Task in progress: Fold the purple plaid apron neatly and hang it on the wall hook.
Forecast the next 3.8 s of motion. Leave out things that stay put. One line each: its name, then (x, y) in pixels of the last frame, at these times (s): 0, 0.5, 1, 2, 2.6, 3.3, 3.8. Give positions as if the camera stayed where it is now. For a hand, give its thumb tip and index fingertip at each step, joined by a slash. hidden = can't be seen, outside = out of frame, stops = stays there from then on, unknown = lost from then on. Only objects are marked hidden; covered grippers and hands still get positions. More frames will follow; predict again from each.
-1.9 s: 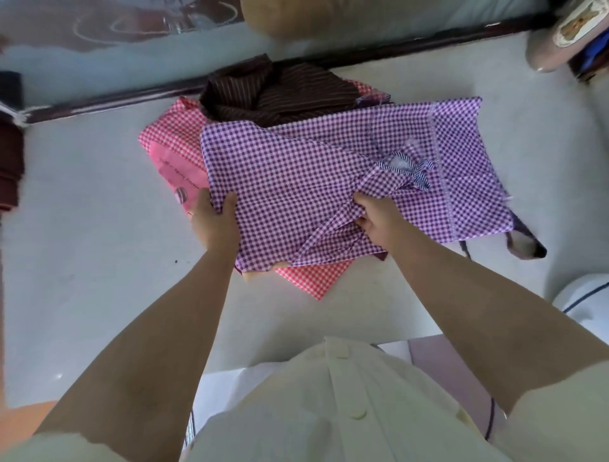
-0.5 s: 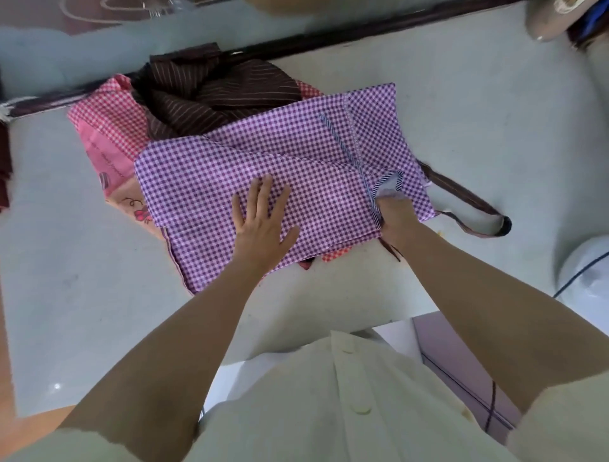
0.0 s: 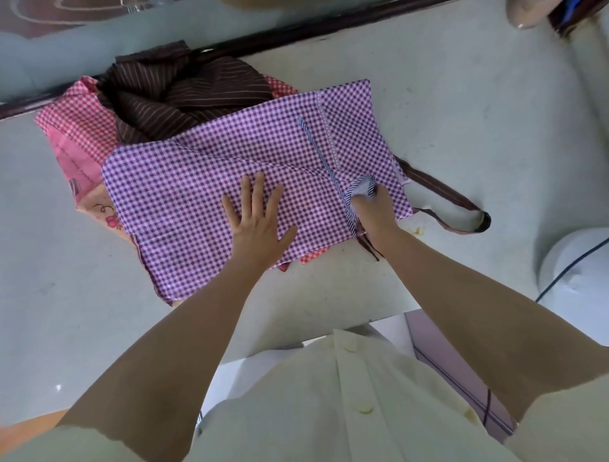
left hand: (297, 222)/(275, 187) (310, 224)/(280, 179) (329, 219)/(312, 198) (313, 215)/(310, 195) (317, 217)/(311, 190) (288, 231)/(269, 195) (266, 231)/(256, 202)
right hand: (356, 201)/(367, 188) (367, 192)/(369, 187) (368, 147)/(357, 149) (343, 235)/(349, 227) (383, 171)/(389, 171) (360, 173)/(375, 142) (339, 194)/(356, 164)

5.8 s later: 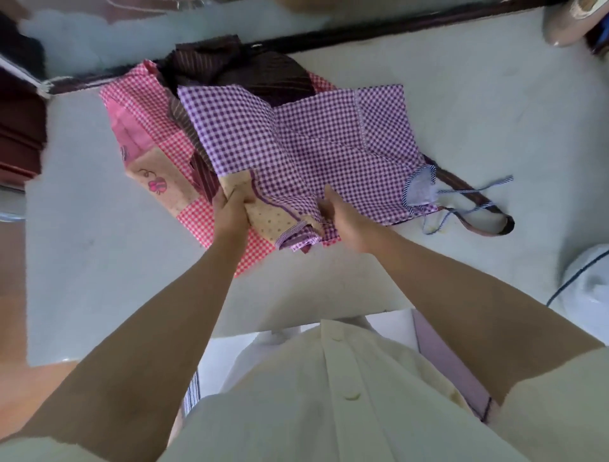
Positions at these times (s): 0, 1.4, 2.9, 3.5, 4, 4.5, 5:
purple plaid apron: (304, 167) (322, 271) hidden hidden (346, 240) (347, 236) (359, 240)
left hand: (252, 196)/(247, 180) (188, 293)/(191, 287) unknown
right hand: (324, 190)/(308, 205) (367, 313)/(358, 299) unknown

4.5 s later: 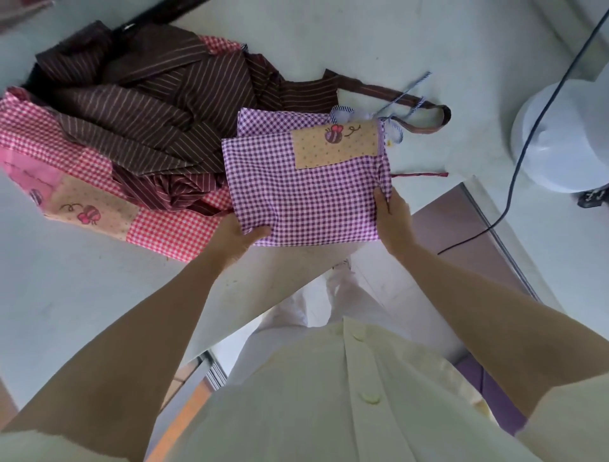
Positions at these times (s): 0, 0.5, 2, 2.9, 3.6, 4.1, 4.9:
purple plaid apron: (308, 183) (322, 184) (322, 180) (324, 158) (320, 167) (318, 174) (322, 167)
left hand: (277, 231)/(266, 217) (278, 212)/(266, 211) (319, 195)/(309, 169) (309, 175)/(305, 189) (276, 191)/(276, 205) (258, 188)/(266, 206) (319, 161)/(308, 141)
right hand: (379, 187)/(371, 187) (391, 185)/(387, 186) (352, 184)/(351, 150) (383, 170)/(372, 158) (378, 144)/(375, 149) (379, 129)/(384, 142) (376, 129)/(389, 123)

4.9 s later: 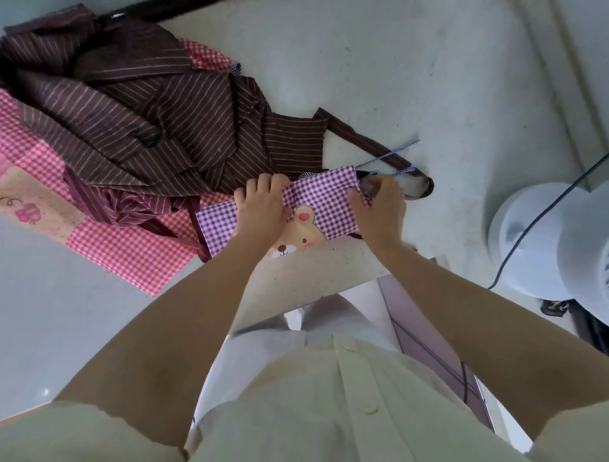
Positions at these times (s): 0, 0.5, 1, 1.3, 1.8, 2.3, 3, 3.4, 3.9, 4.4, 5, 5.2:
purple plaid apron: (290, 211) (303, 222) (288, 230) (257, 82) (268, 208) (267, 206) (263, 207) (266, 211) (259, 238) (264, 250) (249, 302) (250, 296)
left hand: (288, 204)/(282, 180) (294, 205)/(281, 208) (279, 217)/(276, 210) (232, 135)/(221, 126) (256, 247)/(255, 231) (260, 231)/(251, 219) (243, 213)/(207, 224) (255, 216)/(240, 217) (253, 244)/(243, 225) (257, 264)/(247, 234) (243, 300)/(242, 278) (243, 297)/(243, 276)
right hand: (353, 187)/(369, 182) (311, 216)/(323, 214) (294, 215)/(295, 196) (266, 131)/(269, 119) (287, 228)/(290, 229) (282, 213)/(286, 216) (270, 202)/(281, 211) (272, 208)/(281, 214) (256, 239)/(263, 209) (269, 247)/(270, 225) (355, 151)/(328, 165) (309, 188)/(321, 183)

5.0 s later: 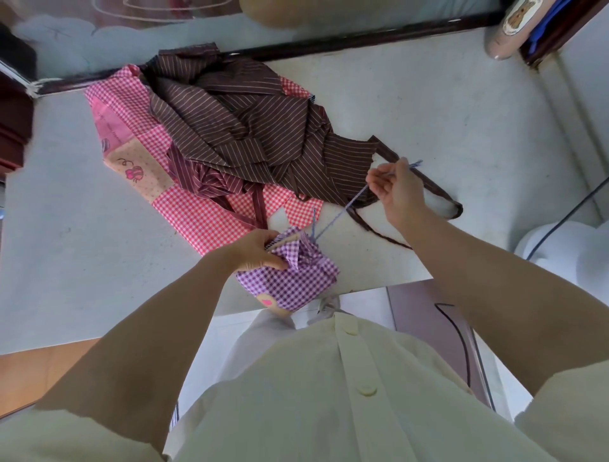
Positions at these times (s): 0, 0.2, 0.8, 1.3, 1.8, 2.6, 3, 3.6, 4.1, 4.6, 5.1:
purple plaid apron: (291, 272) (291, 271) (286, 283) (291, 245) (309, 209) (310, 240) (309, 234) (311, 229) (307, 226) (310, 232) (291, 192)
left hand: (287, 270)/(288, 254) (288, 267)/(290, 251) (286, 278)/(284, 264) (284, 241)/(281, 229) (299, 205)/(291, 192) (300, 252)/(295, 243) (298, 232)/(293, 236) (293, 217)/(289, 234) (299, 217)/(289, 227) (299, 221)/(278, 212) (301, 190)/(295, 197)
right hand: (402, 161)/(379, 168) (358, 189)/(366, 190) (338, 182)/(335, 187) (332, 199)/(332, 224) (314, 211)/(316, 194) (319, 246)/(326, 243) (318, 221)/(334, 232) (316, 227)/(322, 215) (316, 221)/(319, 213) (312, 223)/(320, 217) (308, 190)/(312, 196)

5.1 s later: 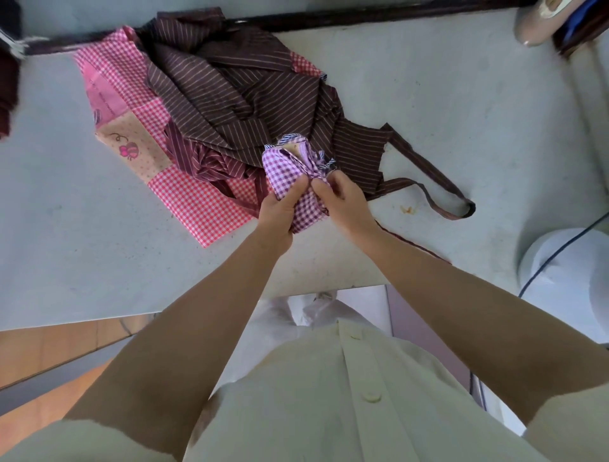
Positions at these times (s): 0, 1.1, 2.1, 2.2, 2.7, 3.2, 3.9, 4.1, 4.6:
purple plaid apron: (297, 181) (307, 207) (316, 245) (315, 244) (315, 235) (322, 219) (301, 225) (294, 227) (305, 257)
left hand: (308, 180)/(300, 186) (310, 222)/(319, 218) (319, 268)/(323, 256) (318, 267)/(322, 255) (320, 259)/(323, 241) (330, 240)/(335, 224) (307, 237)/(302, 229) (302, 235)/(293, 228) (309, 265)/(308, 224)
right hand: (315, 180)/(319, 187) (315, 219)/(324, 228) (341, 232)/(332, 231) (342, 232)/(330, 234) (338, 225)/(339, 229) (323, 222)/(329, 232) (344, 202)/(344, 218) (349, 186)/(349, 208) (295, 222)/(297, 225)

